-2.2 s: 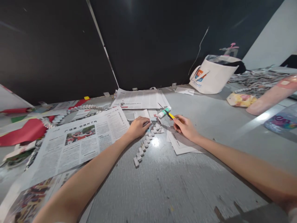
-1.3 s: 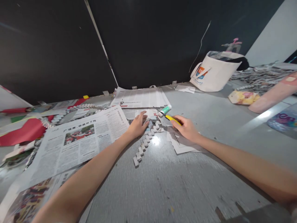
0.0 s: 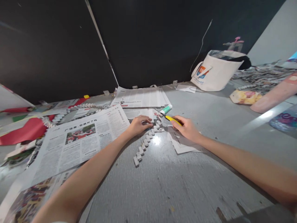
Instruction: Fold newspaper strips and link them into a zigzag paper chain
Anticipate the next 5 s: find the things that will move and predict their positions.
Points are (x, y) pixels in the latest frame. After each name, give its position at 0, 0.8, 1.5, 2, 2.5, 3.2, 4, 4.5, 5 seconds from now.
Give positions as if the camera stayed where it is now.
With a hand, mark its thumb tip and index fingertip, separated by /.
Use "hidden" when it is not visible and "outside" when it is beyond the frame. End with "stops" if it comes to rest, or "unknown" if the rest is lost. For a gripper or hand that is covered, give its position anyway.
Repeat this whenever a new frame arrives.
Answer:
yellow utility knife: (171, 119) (171, 119) (170, 120) (169, 123) (169, 123) (169, 123) (170, 121) (170, 122) (168, 127)
newspaper strip with a green line: (144, 116) (144, 116) (146, 118) (146, 117) (146, 119) (144, 114) (142, 114) (146, 117) (149, 122)
left hand: (153, 125)/(152, 125) (153, 125)/(153, 122) (149, 121)/(149, 116) (150, 122)/(149, 119) (151, 122)/(148, 114) (143, 114)/(140, 111) (136, 108)/(135, 113) (142, 110)/(139, 115) (145, 118)/(142, 107)
right hand: (171, 121)/(170, 122) (171, 121)/(169, 122) (170, 123)/(170, 119) (169, 126)/(166, 122) (169, 125)/(167, 122) (169, 125)/(167, 122) (171, 122)/(169, 121) (172, 125)/(170, 121) (168, 129)/(164, 125)

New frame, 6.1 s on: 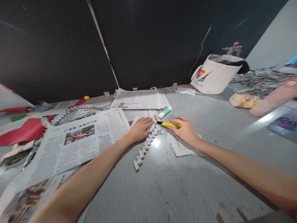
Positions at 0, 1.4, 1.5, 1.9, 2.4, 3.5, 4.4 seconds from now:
yellow utility knife: (168, 125) (166, 127) (163, 126) (164, 127) (162, 129) (160, 129) (157, 120)
left hand: (148, 128)/(154, 122) (150, 126)/(155, 121) (149, 126)/(155, 121) (150, 126)/(155, 120) (146, 125)/(151, 121) (148, 123)/(147, 116) (147, 123)/(142, 115)
right hand: (168, 126)/(168, 122) (169, 129)/(164, 124) (168, 128)/(163, 124) (167, 127)/(162, 123) (165, 130)/(159, 125) (163, 129)/(157, 125) (158, 124)/(153, 120)

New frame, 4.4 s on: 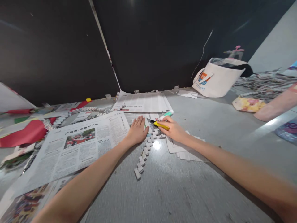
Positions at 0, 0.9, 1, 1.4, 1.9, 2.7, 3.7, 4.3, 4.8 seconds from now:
yellow utility knife: (159, 125) (162, 122) (163, 120) (175, 110) stops
newspaper strip with a green line: (145, 125) (145, 125) (145, 125) (146, 124) (147, 133) (150, 153) (157, 120) (160, 128) (159, 127)
right hand: (160, 127)/(155, 123) (162, 126)/(157, 121) (164, 124)/(159, 119) (173, 116)/(173, 110) (168, 123)/(164, 116) (163, 164)/(154, 153) (167, 121)/(166, 124) (169, 124)/(165, 125) (167, 121)/(167, 130)

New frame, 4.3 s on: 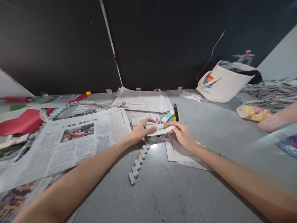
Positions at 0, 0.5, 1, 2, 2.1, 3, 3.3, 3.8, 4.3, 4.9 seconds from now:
right hand: (170, 126)/(166, 127) (168, 123)/(167, 132) (166, 124)/(169, 134) (170, 120)/(171, 131) (170, 120)/(171, 130) (170, 121)/(171, 130) (170, 121)/(171, 131) (169, 122)/(170, 132) (165, 127)/(165, 129) (171, 129)/(168, 131)

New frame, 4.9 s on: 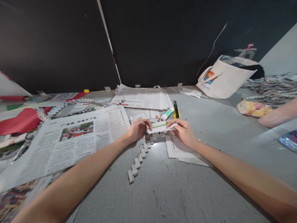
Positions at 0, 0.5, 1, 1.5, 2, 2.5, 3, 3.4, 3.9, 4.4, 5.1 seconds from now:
left hand: (149, 124)/(151, 128) (157, 124)/(156, 121) (156, 125)/(156, 121) (156, 126)/(156, 121) (157, 126)/(156, 121) (157, 126)/(157, 122) (156, 126)/(157, 122) (156, 123)/(156, 122) (156, 122)/(154, 125) (159, 128)/(156, 131) (159, 126)/(155, 130)
right hand: (171, 126)/(168, 128) (172, 118)/(167, 120) (173, 116)/(170, 126) (172, 117)/(171, 128) (169, 120)/(170, 129) (169, 121)/(170, 129) (168, 120)/(170, 129) (169, 120)/(170, 129) (168, 121)/(170, 129) (165, 125)/(165, 129) (165, 125)/(167, 129)

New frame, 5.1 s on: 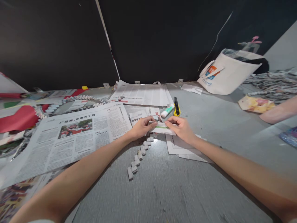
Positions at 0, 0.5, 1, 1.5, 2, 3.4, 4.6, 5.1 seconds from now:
newspaper strip with a green line: (161, 128) (160, 130) (161, 123) (159, 119) (159, 118) (162, 122) stops
right hand: (165, 122)/(167, 126) (161, 127)/(161, 130) (167, 117)/(169, 125) (166, 118)/(170, 126) (167, 116)/(172, 125) (169, 119)/(165, 119) (172, 115)/(165, 120) (171, 116)/(165, 121)

